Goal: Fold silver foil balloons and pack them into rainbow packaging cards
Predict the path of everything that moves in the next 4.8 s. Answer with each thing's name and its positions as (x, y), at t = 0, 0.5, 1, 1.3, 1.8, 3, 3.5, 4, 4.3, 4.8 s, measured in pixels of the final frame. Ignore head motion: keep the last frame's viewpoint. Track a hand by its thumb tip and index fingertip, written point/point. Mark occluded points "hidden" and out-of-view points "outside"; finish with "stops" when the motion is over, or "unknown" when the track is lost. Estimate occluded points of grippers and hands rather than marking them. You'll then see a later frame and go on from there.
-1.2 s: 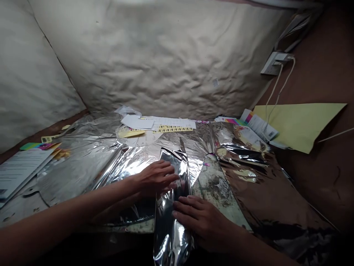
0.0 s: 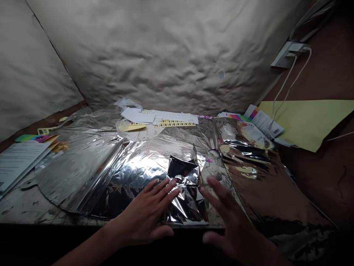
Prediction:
folded silver foil balloon: (185, 192) (186, 179) (186, 167) (186, 169) (188, 167) (175, 168) (175, 164) (179, 164) stops
rainbow-striped packaging card: (264, 122) (264, 122) (264, 122) (264, 122) (264, 122) (264, 122) (264, 122) (264, 122) (260, 113) (261, 113)
left hand: (172, 231)/(181, 191) (170, 207)/(183, 177) (175, 168)/(174, 153) (180, 170)/(177, 146) (186, 177)/(184, 157) (175, 178)/(168, 144) (70, 151)/(67, 138) unknown
right hand: (200, 230)/(199, 187) (208, 183)/(196, 186) (192, 164)/(198, 174) (189, 161)/(195, 171) (192, 152)/(199, 165) (181, 172)/(182, 156) (183, 161)/(183, 148) (266, 112)/(269, 109) (258, 116)/(264, 112) (260, 114)/(266, 111)

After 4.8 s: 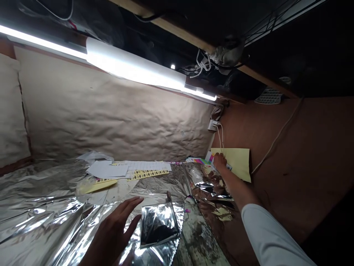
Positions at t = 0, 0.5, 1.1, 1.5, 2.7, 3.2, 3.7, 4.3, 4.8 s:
folded silver foil balloon: (159, 225) (159, 225) (159, 225) (159, 225) (159, 225) (167, 217) (160, 223) (159, 212) hidden
rainbow-striped packaging card: (213, 158) (210, 147) (163, 161) (131, 180) (119, 197) (116, 231) (125, 234) (128, 222) (129, 210)
left hand: (139, 216)/(143, 200) (140, 216)/(144, 200) (135, 203)/(126, 182) (112, 191)/(117, 190) (125, 214)/(120, 180) outside/(121, 206) outside/(134, 208) (127, 254)/(136, 197) (134, 230)/(136, 189)
right hand: (213, 159)/(216, 156) (212, 147)/(215, 146) (176, 160)/(177, 165) (154, 169)/(160, 159) (140, 191)/(133, 188) (171, 231)/(166, 213) (163, 231)/(159, 210) (162, 210)/(160, 200) (146, 198)/(134, 208)

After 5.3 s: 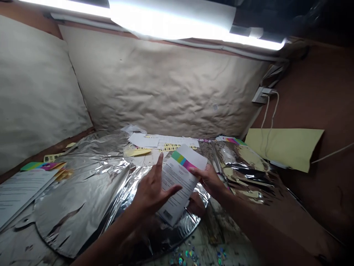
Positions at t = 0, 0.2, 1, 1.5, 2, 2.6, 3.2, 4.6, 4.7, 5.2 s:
rainbow-striped packaging card: (179, 185) (177, 202) (172, 223) (173, 226) (171, 220) (175, 214) (170, 220) (168, 227) (168, 228) (173, 222)
left hand: (180, 184)/(162, 154) (178, 171)/(172, 157) (170, 182)/(170, 180) (168, 188)/(175, 189) (172, 185)/(176, 184) (172, 183)/(177, 182) (165, 185)/(175, 186) (181, 188)/(179, 189) (182, 190)/(179, 191) (182, 186)/(178, 187)
right hand: (190, 169)/(186, 163) (191, 177)/(187, 171) (184, 184)/(184, 185) (183, 184)/(184, 188) (185, 194)/(179, 184) (179, 187)/(180, 187) (177, 188)/(177, 187) (185, 189)/(174, 177) (185, 193)/(172, 185) (187, 184)/(182, 188)

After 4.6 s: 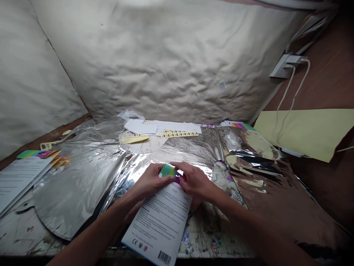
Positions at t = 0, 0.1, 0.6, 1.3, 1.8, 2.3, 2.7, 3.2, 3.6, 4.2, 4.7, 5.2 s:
rainbow-striped packaging card: (160, 216) (160, 217) (166, 213) (166, 193) (75, 185) outside outside stops
rounded silver foil balloon: (79, 179) (79, 179) (79, 179) (79, 179) (79, 179) (79, 179) (79, 179) (78, 164) (83, 164) (65, 158) (64, 155) (68, 149)
left hand: (176, 177)/(174, 178) (177, 180)/(175, 180) (176, 177)/(172, 176) (171, 168)/(169, 158) unknown
right hand: (181, 178)/(169, 166) (181, 182)/(167, 174) (182, 174)/(177, 177) (186, 160)/(183, 167) (178, 166)/(177, 156) (117, 142)/(120, 146) (104, 129)/(107, 125) (109, 123)/(112, 120) (111, 122)/(115, 120) (107, 99)/(109, 101) (120, 84)/(122, 85) (141, 81)/(141, 88)

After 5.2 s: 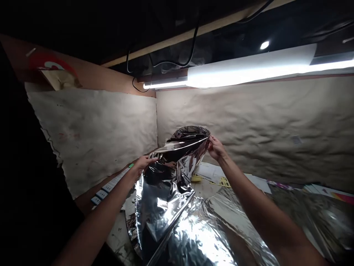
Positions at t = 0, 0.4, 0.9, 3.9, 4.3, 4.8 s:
rounded silver foil balloon: (168, 177) (171, 196) (182, 197) (219, 176) stops
left hand: (161, 158)/(156, 163) (176, 157)/(165, 161) (210, 187)/(209, 189) outside unknown
right hand: (207, 133)/(205, 138) (210, 134)/(205, 138) (190, 164)/(201, 169) unknown

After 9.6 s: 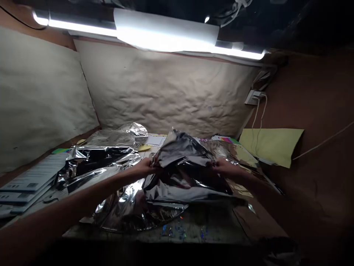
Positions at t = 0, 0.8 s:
left hand: (164, 169)/(159, 174) (174, 183)/(172, 167)
right hand: (205, 171)/(211, 177) (195, 153)/(197, 154)

